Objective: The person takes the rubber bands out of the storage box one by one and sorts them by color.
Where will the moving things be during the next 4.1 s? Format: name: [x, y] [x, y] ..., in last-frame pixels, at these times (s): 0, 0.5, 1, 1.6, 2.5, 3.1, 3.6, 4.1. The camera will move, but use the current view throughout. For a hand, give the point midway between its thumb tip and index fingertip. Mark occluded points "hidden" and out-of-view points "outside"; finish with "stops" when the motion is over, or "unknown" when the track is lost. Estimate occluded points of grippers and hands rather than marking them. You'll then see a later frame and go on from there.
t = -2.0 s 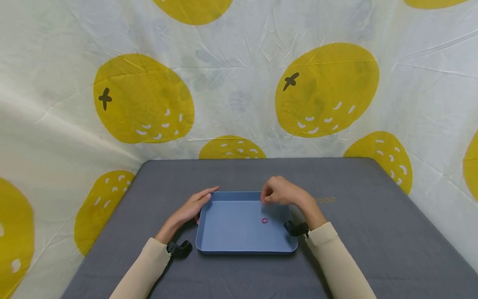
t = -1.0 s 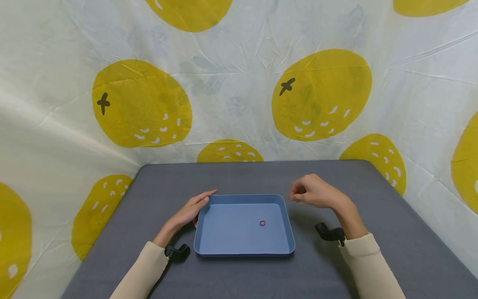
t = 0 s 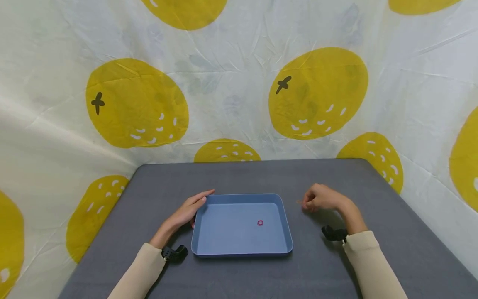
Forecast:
right hand: [312, 209] [312, 211] [311, 211] [309, 209] [308, 205] [304, 203] [298, 201] [294, 199]

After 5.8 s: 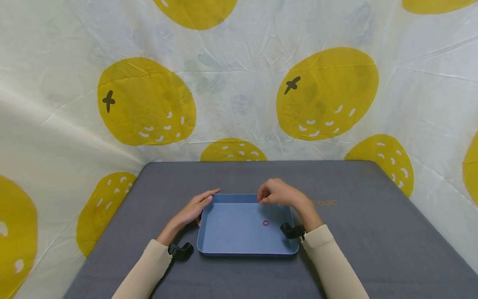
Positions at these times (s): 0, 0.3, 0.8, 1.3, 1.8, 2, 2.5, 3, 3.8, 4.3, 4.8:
right hand: [265, 204] [266, 211] [268, 219] [270, 221] [270, 217] stops

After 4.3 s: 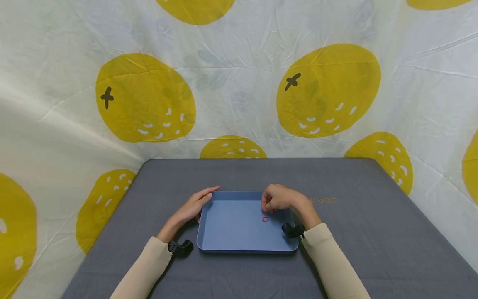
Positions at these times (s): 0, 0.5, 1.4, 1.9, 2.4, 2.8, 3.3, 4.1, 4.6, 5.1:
red rubber band: [265, 213] [265, 213] [267, 207] [272, 204] [284, 203] [294, 201] [306, 204] [318, 208] stops
right hand: [270, 211] [270, 211] [273, 205] [278, 203] [291, 202] [301, 200] [313, 204] [327, 207] stops

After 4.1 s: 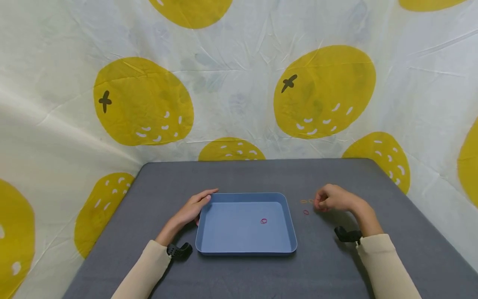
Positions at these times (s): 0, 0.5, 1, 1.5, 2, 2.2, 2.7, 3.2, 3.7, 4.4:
right hand: [325, 208] [323, 208] [323, 209] [322, 210] [322, 209] [321, 209] [319, 208] [318, 208] [318, 208] [316, 203]

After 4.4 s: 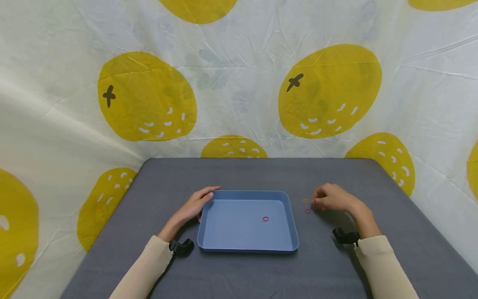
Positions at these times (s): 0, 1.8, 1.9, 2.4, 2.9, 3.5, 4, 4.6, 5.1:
red rubber band: [265, 219] [265, 219] [265, 219] [266, 219] [266, 219] [265, 218] [265, 213] [266, 210] [264, 204]

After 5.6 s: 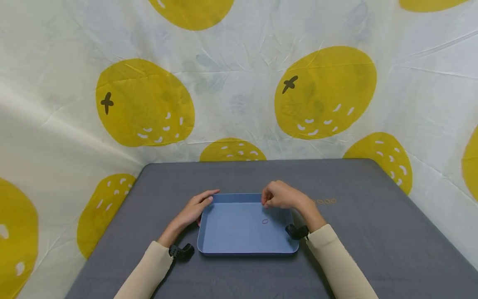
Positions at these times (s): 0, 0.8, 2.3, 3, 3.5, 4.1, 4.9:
red rubber band: [264, 207] [263, 208] hidden [300, 206] [304, 211] [304, 215] [304, 216]

